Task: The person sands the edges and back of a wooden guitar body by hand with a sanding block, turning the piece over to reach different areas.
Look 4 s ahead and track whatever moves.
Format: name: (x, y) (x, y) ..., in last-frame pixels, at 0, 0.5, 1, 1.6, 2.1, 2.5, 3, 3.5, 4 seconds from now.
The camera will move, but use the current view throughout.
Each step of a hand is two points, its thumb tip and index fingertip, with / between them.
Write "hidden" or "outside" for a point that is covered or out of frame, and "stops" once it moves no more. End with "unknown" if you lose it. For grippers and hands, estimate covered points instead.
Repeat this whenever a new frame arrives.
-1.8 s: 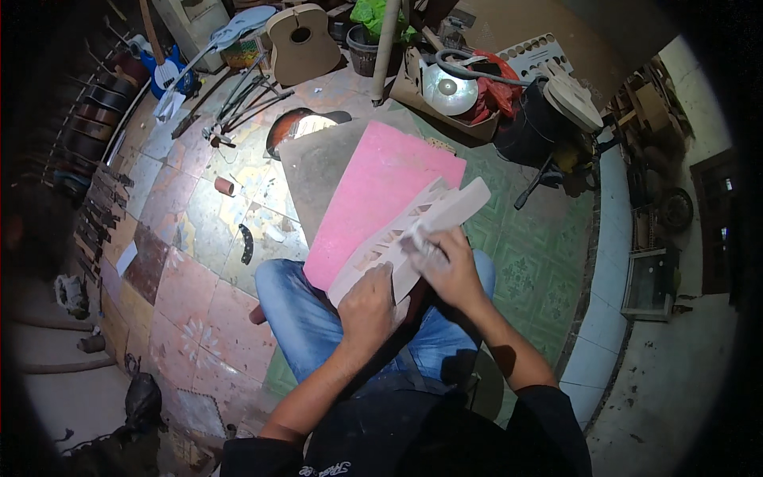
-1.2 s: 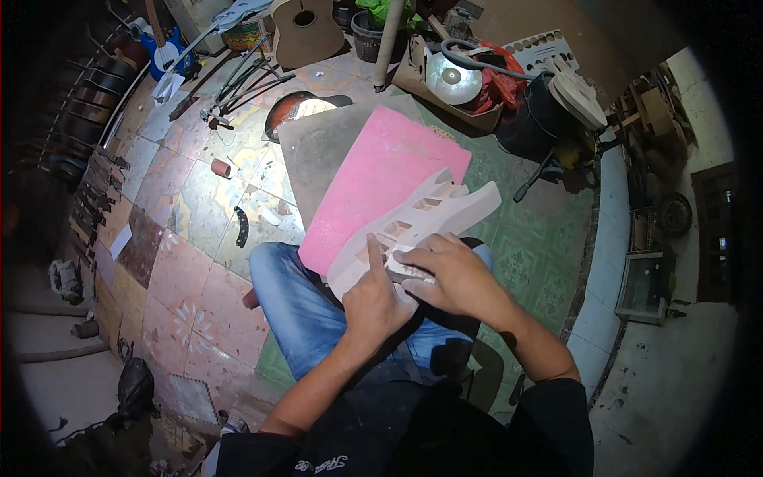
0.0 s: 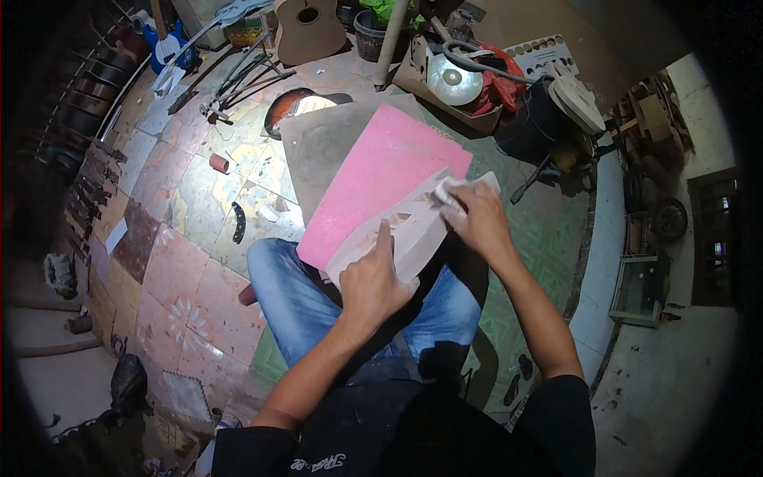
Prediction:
unfinished wooden electric guitar body: (408, 231) (410, 214) (411, 218) (418, 206) (417, 207) (413, 199) (415, 202) (416, 201) (418, 208)
sanding block wrapped in sandpaper: (446, 193) (404, 239) (425, 211) (431, 215) (430, 184) (432, 210) (432, 175) (435, 197) (470, 175)
left hand: (406, 281)/(375, 222) (401, 273)/(362, 213) (389, 263)/(392, 217) (378, 257)/(379, 210) (377, 252)/(381, 206) (373, 243)/(376, 200) (372, 243)/(377, 200) (373, 241)/(378, 197) (373, 247)/(380, 204)
right hand: (445, 211)/(450, 185) (416, 251)/(417, 220) (424, 222)/(435, 201) (424, 215)/(437, 198) (424, 203)/(436, 186) (423, 209)/(435, 190) (424, 193)/(436, 177) (426, 202)/(437, 183) (450, 198)/(459, 176)

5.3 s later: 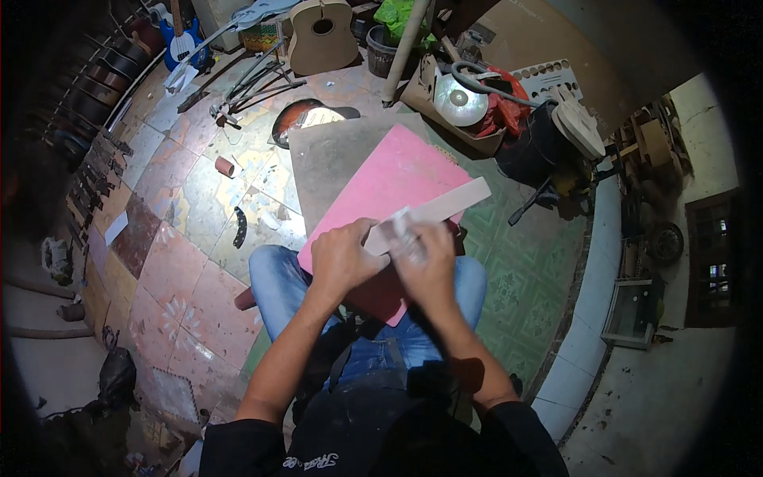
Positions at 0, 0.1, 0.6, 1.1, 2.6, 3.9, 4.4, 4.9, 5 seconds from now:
unfinished wooden electric guitar body: (420, 217) (415, 227) (424, 221) (420, 224) (419, 217) (414, 202) (424, 206) (376, 216) (381, 216)
sanding block wrapped in sandpaper: (402, 233) (433, 214) (410, 227) (392, 246) (411, 233) (402, 208) (495, 212) (397, 263) (398, 264)
left hand: (384, 255)/(377, 223) (385, 257)/(379, 226) (389, 254)/(373, 233) (388, 265)/(370, 236) (382, 255)/(345, 189) (355, 231)/(357, 197) (377, 238)/(371, 202) (446, 202)/(439, 169) (461, 201)/(457, 167)
right hand: (404, 240)/(416, 218) (414, 231)/(426, 211) (410, 238)/(420, 216) (401, 248)/(411, 221) (406, 242)/(417, 221) (389, 220)/(411, 208) (493, 206)/(501, 203) (402, 248)/(400, 242) (396, 252)/(395, 245)

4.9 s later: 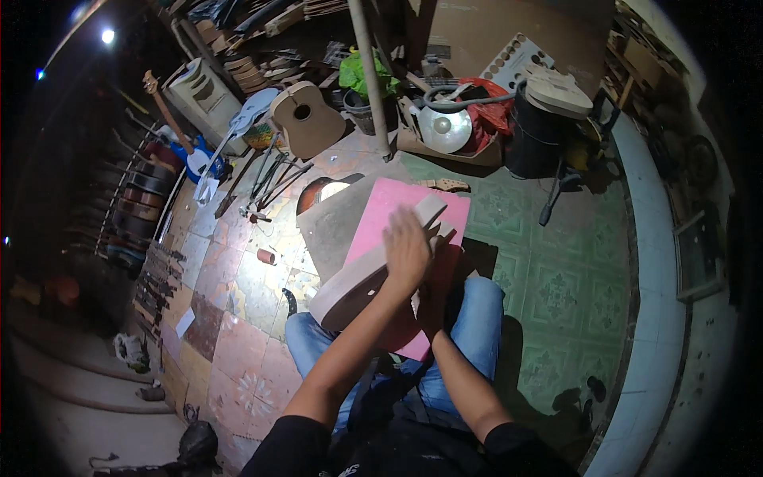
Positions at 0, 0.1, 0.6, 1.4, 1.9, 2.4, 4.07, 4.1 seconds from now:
unfinished wooden electric guitar body: (377, 267) (384, 266) (399, 260) stops
sanding block wrapped in sandpaper: (416, 303) (423, 304) (428, 298) (441, 284) (409, 270) (408, 287) stops
left hand: (429, 235)/(410, 208) (442, 229)/(425, 199) (373, 302)/(373, 275) (380, 300)/(367, 270) (391, 315)/(375, 288) (389, 309)/(374, 286) (384, 302)/(369, 285) (383, 303)/(368, 286)
right hand: (416, 289)/(416, 283) (417, 293)/(417, 287) (415, 305)/(418, 306) (439, 280)/(446, 269) (398, 272)/(408, 256) (399, 282)/(410, 267) stops

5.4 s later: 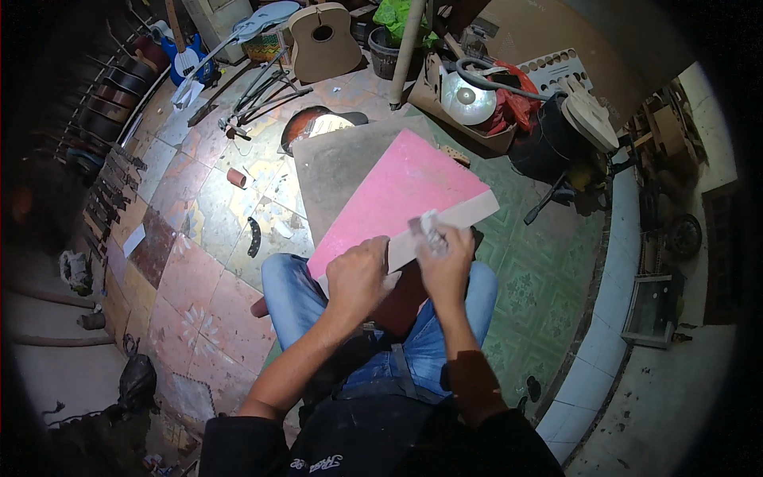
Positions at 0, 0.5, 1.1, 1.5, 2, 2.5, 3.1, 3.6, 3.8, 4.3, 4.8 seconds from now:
unfinished wooden electric guitar body: (412, 241) (407, 241) (416, 241) (413, 228) (413, 223) (408, 232) (391, 238) (386, 246) (381, 249) (378, 242) (362, 272)
sanding block wrapped in sandpaper: (429, 233) (424, 236) (435, 219) (415, 242) (501, 187) (498, 235) (467, 244) (438, 244) (430, 246) (419, 265) (400, 345)
left hand: (392, 274)/(383, 244) (392, 272)/(382, 244) (392, 269)/(382, 244) (386, 263)/(376, 236) (359, 252)/(350, 224) (335, 229)/(325, 200) (404, 280)/(380, 218) (395, 280)/(369, 225) (365, 256)/(344, 214) (336, 226)/(329, 221) (358, 219)/(354, 210)
right hand: (413, 248)/(429, 232) (412, 246)/(426, 230) (422, 232)/(436, 222) (412, 245)/(428, 232) (513, 175)/(495, 165) (510, 236)/(504, 204) (465, 256)/(477, 216) (433, 265)/(451, 220) (420, 269)/(449, 226) (409, 291)/(439, 243) (413, 374)/(411, 317)

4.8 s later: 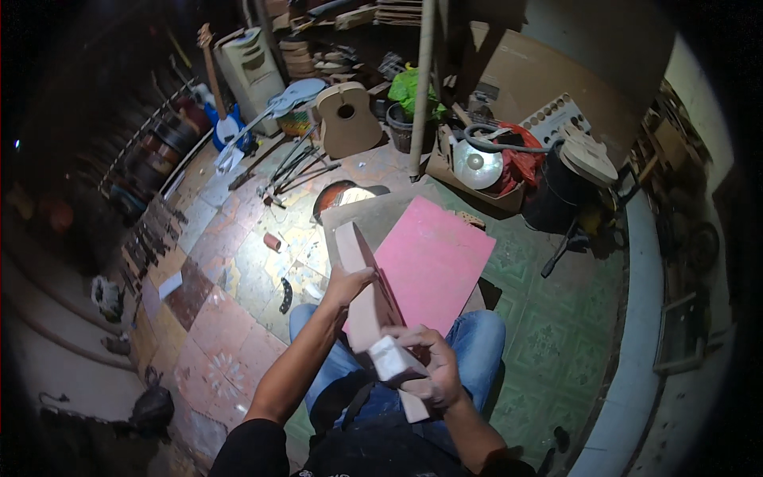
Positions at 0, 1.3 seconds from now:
unfinished wooden electric guitar body: (372, 308) (424, 265)
sanding block wrapped in sandpaper: (396, 360) (485, 260)
left hand: (374, 270)/(371, 264) (424, 283)/(420, 256)
right hand: (406, 385)/(406, 338) (486, 258)/(492, 247)

